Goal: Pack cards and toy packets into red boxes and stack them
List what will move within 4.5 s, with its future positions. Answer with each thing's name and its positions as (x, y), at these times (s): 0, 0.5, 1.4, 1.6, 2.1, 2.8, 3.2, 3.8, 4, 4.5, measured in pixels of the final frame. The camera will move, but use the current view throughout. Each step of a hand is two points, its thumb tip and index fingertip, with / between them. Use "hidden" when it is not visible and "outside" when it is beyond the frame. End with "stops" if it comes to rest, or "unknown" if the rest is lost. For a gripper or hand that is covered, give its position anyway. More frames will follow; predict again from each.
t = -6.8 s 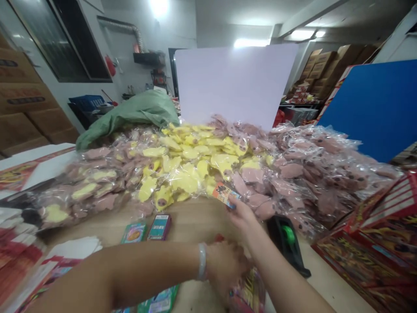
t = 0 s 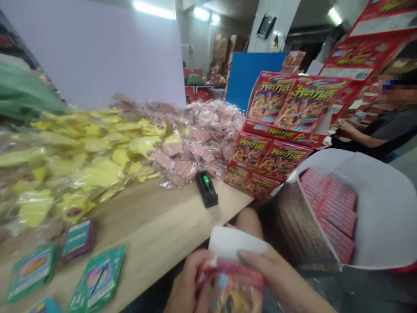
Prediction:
red printed toy box: (229, 285) (220, 295) (211, 312) (180, 215) (183, 210) (168, 220) (183, 223) (167, 237) (159, 240) (159, 240)
left hand: (205, 268)/(206, 249) (202, 274)/(195, 239) (193, 279)/(203, 242) (168, 226)/(175, 206) (171, 219)/(178, 209) (161, 238)/(164, 223) (163, 251)/(170, 228) outside outside outside
right hand: (244, 243)/(224, 233) (209, 257)/(197, 251) (225, 255)/(217, 230) (213, 190)/(215, 189) (205, 208)/(208, 215) (175, 248)/(182, 259) (175, 230)/(184, 234) (131, 254)/(131, 242) (92, 304)/(86, 293) (84, 310)/(85, 304)

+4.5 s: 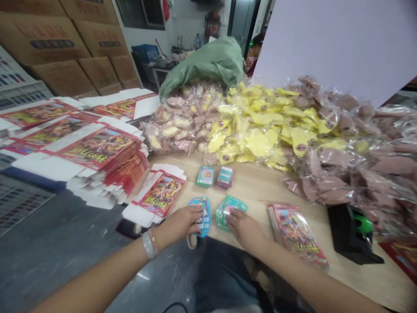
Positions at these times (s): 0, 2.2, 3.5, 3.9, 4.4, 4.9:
red printed toy box: (296, 235) (311, 228) outside outside outside outside
left hand: (202, 232)/(208, 220) (308, 249)/(324, 212) outside/(407, 270) outside outside outside/(320, 265)
right hand: (230, 224)/(225, 219) (391, 198)/(385, 196) outside outside outside outside

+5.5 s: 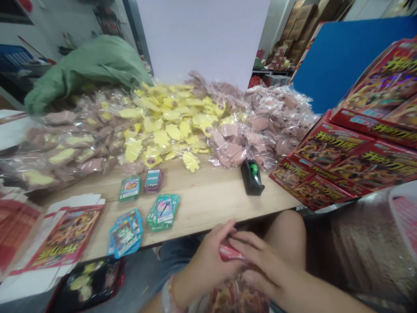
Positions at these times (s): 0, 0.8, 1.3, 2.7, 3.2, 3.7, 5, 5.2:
red printed toy box: (236, 280) (232, 184) (237, 185) hidden (218, 183) outside outside outside
red printed toy box: (64, 237) (64, 237) (64, 237) (64, 237) (169, 207) (365, 150) (269, 247) (269, 257)
left hand: (240, 263)/(235, 223) (227, 185)/(227, 181) (231, 191)/(235, 183) (142, 198)/(127, 185) unknown
right hand: (249, 268)/(232, 242) (258, 183)/(260, 185) (237, 177)/(239, 191) unknown

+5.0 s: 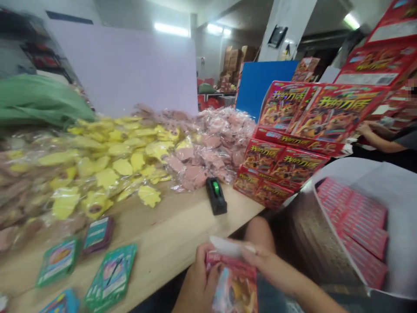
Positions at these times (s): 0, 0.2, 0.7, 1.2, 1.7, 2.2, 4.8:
red printed toy box: (231, 283) (234, 297) (232, 303) (189, 213) (197, 208) (203, 215) (173, 240)
left hand: (217, 267)/(216, 257) (216, 267)/(203, 242) (212, 282)/(199, 244) (170, 226)/(181, 208) (184, 215)/(188, 200) (185, 225)/(193, 206) unknown
right hand: (242, 255)/(222, 249) (225, 263)/(212, 254) (215, 268)/(198, 266) (232, 196)/(232, 195) (220, 207)/(220, 212) (197, 215)/(203, 216) (145, 198)/(145, 200)

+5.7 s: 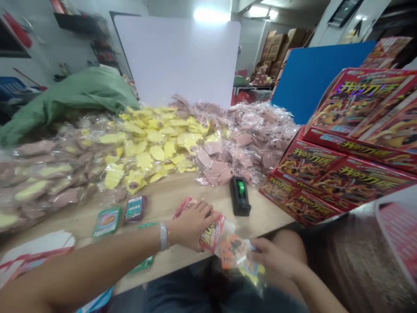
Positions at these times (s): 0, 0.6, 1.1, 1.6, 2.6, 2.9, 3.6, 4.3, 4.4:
red printed toy box: (203, 224) (204, 228) (229, 275) outside (230, 308) (231, 312) outside (220, 212) (219, 206)
yellow toy packet with cards: (240, 257) (226, 226) hidden hidden hidden hidden hidden hidden hidden
left hand: (207, 252)/(222, 215) (222, 246)/(218, 210) (221, 268)/(219, 225) outside/(226, 260) (221, 291)/(216, 269) (225, 298)/(203, 246) (217, 289)/(221, 255) (214, 216)/(214, 209) (214, 212)/(213, 206)
right hand: (246, 259)/(239, 257) (234, 216)/(239, 207) (225, 239)/(224, 239) (243, 305)/(231, 307) (240, 272)/(229, 256) (227, 281)/(219, 267) (233, 277)/(230, 273) (241, 197)/(243, 199) (239, 198)/(242, 200)

